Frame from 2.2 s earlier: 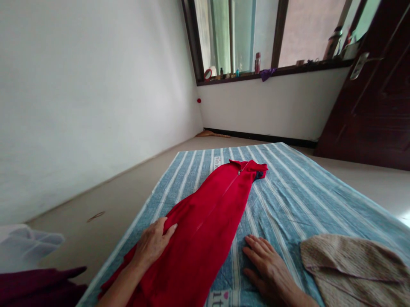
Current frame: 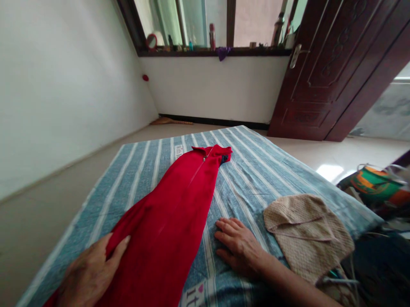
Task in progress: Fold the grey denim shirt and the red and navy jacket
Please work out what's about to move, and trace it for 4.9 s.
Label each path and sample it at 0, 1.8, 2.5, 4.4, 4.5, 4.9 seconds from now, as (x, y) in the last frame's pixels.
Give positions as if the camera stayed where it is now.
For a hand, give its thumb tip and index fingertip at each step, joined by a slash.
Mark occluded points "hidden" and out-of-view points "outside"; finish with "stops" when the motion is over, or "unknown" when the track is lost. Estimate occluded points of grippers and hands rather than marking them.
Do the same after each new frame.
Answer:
red and navy jacket: hidden (176, 222) (183, 214) (221, 190) (219, 189) (202, 179)
right hand: (218, 253)/(213, 241) (165, 244)/(166, 242) (155, 229)/(144, 224) (227, 166)/(228, 166) (225, 167)/(227, 170) (225, 138)/(225, 141)

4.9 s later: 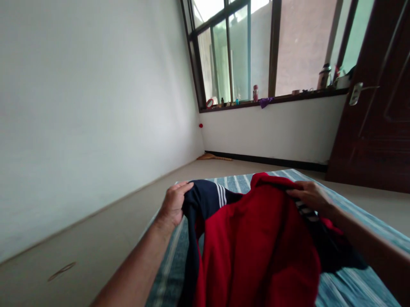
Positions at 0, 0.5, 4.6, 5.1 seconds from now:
red and navy jacket: (256, 243) (213, 240) (230, 302) (222, 291)
right hand: (288, 190)/(286, 192) (250, 186)/(253, 182) outside outside

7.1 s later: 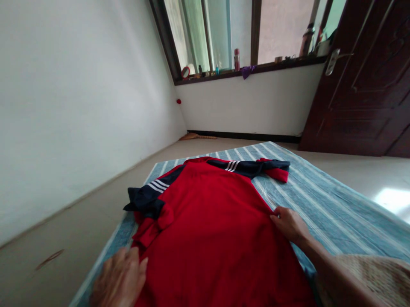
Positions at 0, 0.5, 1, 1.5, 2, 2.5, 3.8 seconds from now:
red and navy jacket: (211, 230) (206, 221) (207, 218) (208, 209) (208, 209) (213, 204) (210, 205)
right hand: (273, 216)/(273, 219) (268, 215)/(269, 221) (267, 213)/(268, 219) (258, 183)/(260, 190) (257, 172)/(258, 172) (256, 166)/(257, 168) (261, 159)/(258, 161)

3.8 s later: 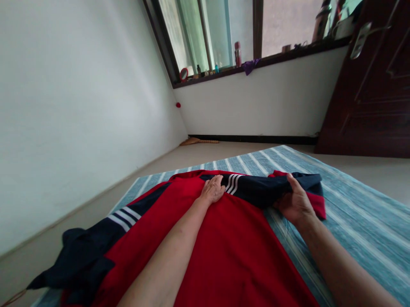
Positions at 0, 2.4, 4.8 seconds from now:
red and navy jacket: (205, 243) (184, 261) outside
left hand: (224, 186)/(223, 177) (187, 205)/(190, 201) (170, 216)/(168, 213)
right hand: (281, 177)/(276, 180) (163, 226)/(174, 219) unknown

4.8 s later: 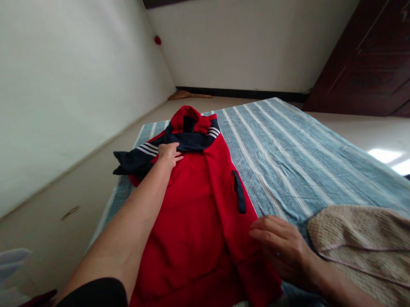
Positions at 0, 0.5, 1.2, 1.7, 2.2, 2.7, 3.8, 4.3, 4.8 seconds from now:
red and navy jacket: (192, 205) (190, 208) (183, 205) (177, 176) stops
left hand: (179, 145)/(177, 144) (211, 166)/(205, 166) (231, 215)/(221, 199) (223, 216)/(224, 198) (241, 215)/(233, 193) (244, 227)/(236, 198) (219, 156)/(219, 148) (208, 153)/(210, 148) (199, 153)/(200, 150)
right hand: (260, 243)/(245, 244) (244, 260)/(231, 244) (286, 278)/(271, 275) (284, 276)/(273, 278) unknown

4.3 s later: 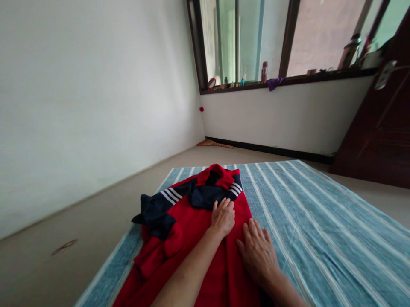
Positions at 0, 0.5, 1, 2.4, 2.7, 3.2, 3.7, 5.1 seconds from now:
red and navy jacket: (195, 235) (195, 235) (195, 235) (198, 226) stops
left hand: (233, 211)/(235, 205) (224, 209)/(225, 205) (229, 214)/(226, 217) (240, 210)/(249, 211) (241, 209)/(248, 209) (238, 205)/(247, 206) (240, 205)/(250, 208) (232, 190)/(244, 195)
right hand: (241, 240)/(242, 225) (238, 224)/(237, 220) (248, 218)/(242, 216) (242, 223)/(237, 209) (243, 224)/(237, 208) (242, 224)/(237, 208) (243, 224)/(238, 207) (239, 224)/(236, 210)

